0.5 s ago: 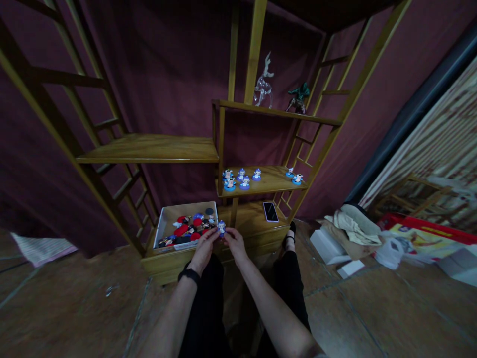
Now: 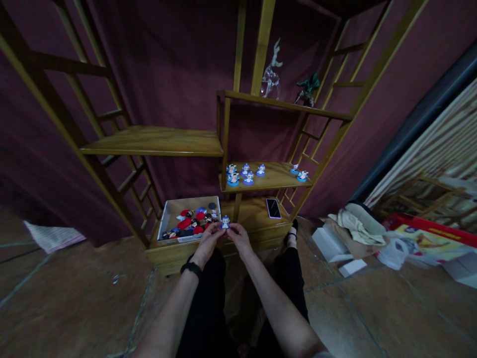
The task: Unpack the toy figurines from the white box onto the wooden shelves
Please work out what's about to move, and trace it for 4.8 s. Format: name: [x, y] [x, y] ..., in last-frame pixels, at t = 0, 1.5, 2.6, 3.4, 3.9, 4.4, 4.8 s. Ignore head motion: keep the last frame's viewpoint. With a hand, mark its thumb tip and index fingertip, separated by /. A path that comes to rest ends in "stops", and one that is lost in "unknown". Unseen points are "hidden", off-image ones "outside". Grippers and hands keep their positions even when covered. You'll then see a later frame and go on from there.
purple and white cow figurine: [225, 223] [240, 232] [228, 224] [226, 224] [223, 226] [209, 228] [222, 225]
left hand: [225, 230]/[224, 224] [230, 243]/[236, 230] [229, 233]/[231, 228] [223, 232]/[225, 230] [219, 232]/[220, 231] [207, 236]/[208, 232] [219, 232]/[221, 229]
right hand: [228, 231]/[229, 226] [237, 237]/[238, 230] [235, 230]/[233, 228] [232, 234]/[229, 229] [227, 234]/[223, 231] [216, 236]/[212, 231] [229, 231]/[224, 228]

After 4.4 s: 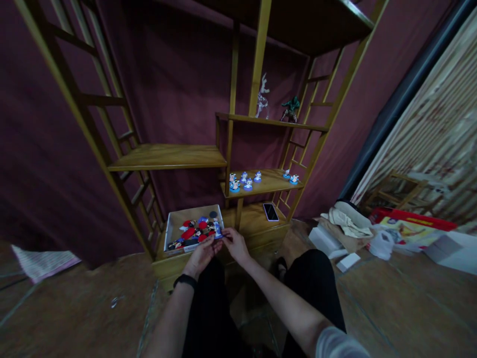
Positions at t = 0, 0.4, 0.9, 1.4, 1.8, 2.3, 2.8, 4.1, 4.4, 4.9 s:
purple and white cow figurine: [218, 232] [229, 228] [234, 228] [241, 231] [242, 231] [243, 229] [244, 228] [242, 231] [241, 228] [239, 227]
left hand: [216, 240]/[217, 236] [226, 235]/[228, 233] [233, 236]/[233, 231] [239, 238]/[239, 231] [241, 236]/[242, 231] [247, 236]/[243, 229] [239, 239]/[238, 229] [240, 241]/[243, 231] [244, 235]/[242, 230] [238, 230]/[238, 228]
right hand: [224, 238]/[221, 234] [236, 233]/[231, 231] [242, 232]/[237, 229] [251, 231]/[246, 228] [247, 234]/[243, 231] [246, 233]/[243, 231] [243, 232]/[242, 228] [243, 236]/[241, 231] [241, 231]/[239, 231] [242, 227]/[240, 228]

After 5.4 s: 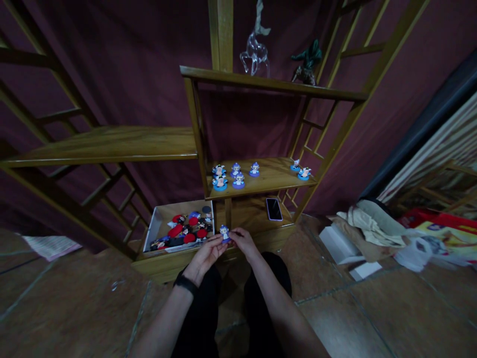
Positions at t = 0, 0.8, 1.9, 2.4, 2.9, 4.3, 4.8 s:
purple and white cow figurine: [225, 234] [225, 233] [263, 172] [257, 179] stops
left hand: [223, 241]/[222, 235] [224, 236]/[223, 235] [222, 236]/[223, 229] [220, 237]/[221, 232] [171, 221]/[168, 216] [163, 213]/[160, 209] [166, 215]/[163, 211]
right hand: [229, 234]/[229, 235] [229, 234]/[228, 232] [263, 175]/[262, 169] [259, 181]/[256, 175] [252, 203]/[249, 198] [189, 223]/[186, 223] [191, 218]/[188, 218]

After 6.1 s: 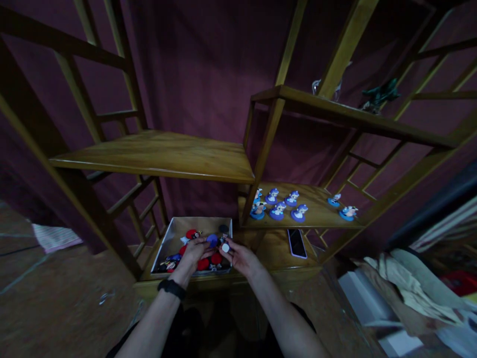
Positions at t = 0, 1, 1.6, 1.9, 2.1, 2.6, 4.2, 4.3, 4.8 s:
round purple figurine base: [212, 241] [218, 242] [218, 245] [219, 244] [221, 244] [221, 245] hidden hidden [222, 251]
left hand: [213, 245]/[213, 240] [221, 236]/[218, 241] [221, 238]/[217, 245] [222, 238]/[219, 243] [223, 237]/[219, 243] [221, 239]/[219, 243] [221, 240]/[221, 242] [221, 240]/[220, 242] [220, 246]/[221, 247]

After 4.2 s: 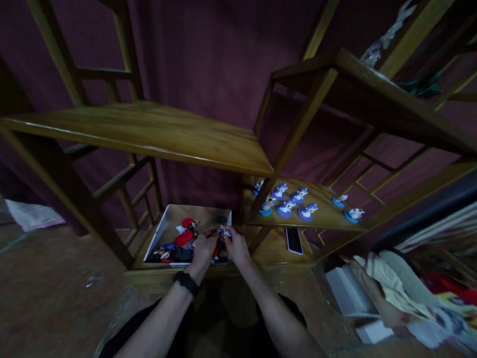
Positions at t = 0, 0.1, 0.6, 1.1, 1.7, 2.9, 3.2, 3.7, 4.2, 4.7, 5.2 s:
purple and white cow figurine: [224, 233] [224, 232] [223, 235] [230, 262] [237, 274] [237, 277] [234, 270] stops
round purple figurine base: hidden hidden [221, 244] [229, 273] [236, 283] [238, 284] [233, 280] stops
left hand: [220, 233]/[220, 235] [221, 232]/[220, 235] [220, 239]/[220, 240] [223, 265]/[227, 266] [234, 275]/[231, 274] [232, 276]/[232, 273] [229, 270]/[229, 268] [230, 276]/[230, 273] [227, 274]/[229, 272] stops
right hand: [224, 237]/[221, 229] [224, 237]/[221, 228] [225, 240]/[223, 232] [232, 271]/[232, 260] [241, 281]/[239, 271] [245, 275]/[241, 270] [240, 279]/[238, 267] [239, 276]/[236, 271] [235, 274]/[233, 269] [235, 278]/[236, 271] [233, 279]/[235, 273]

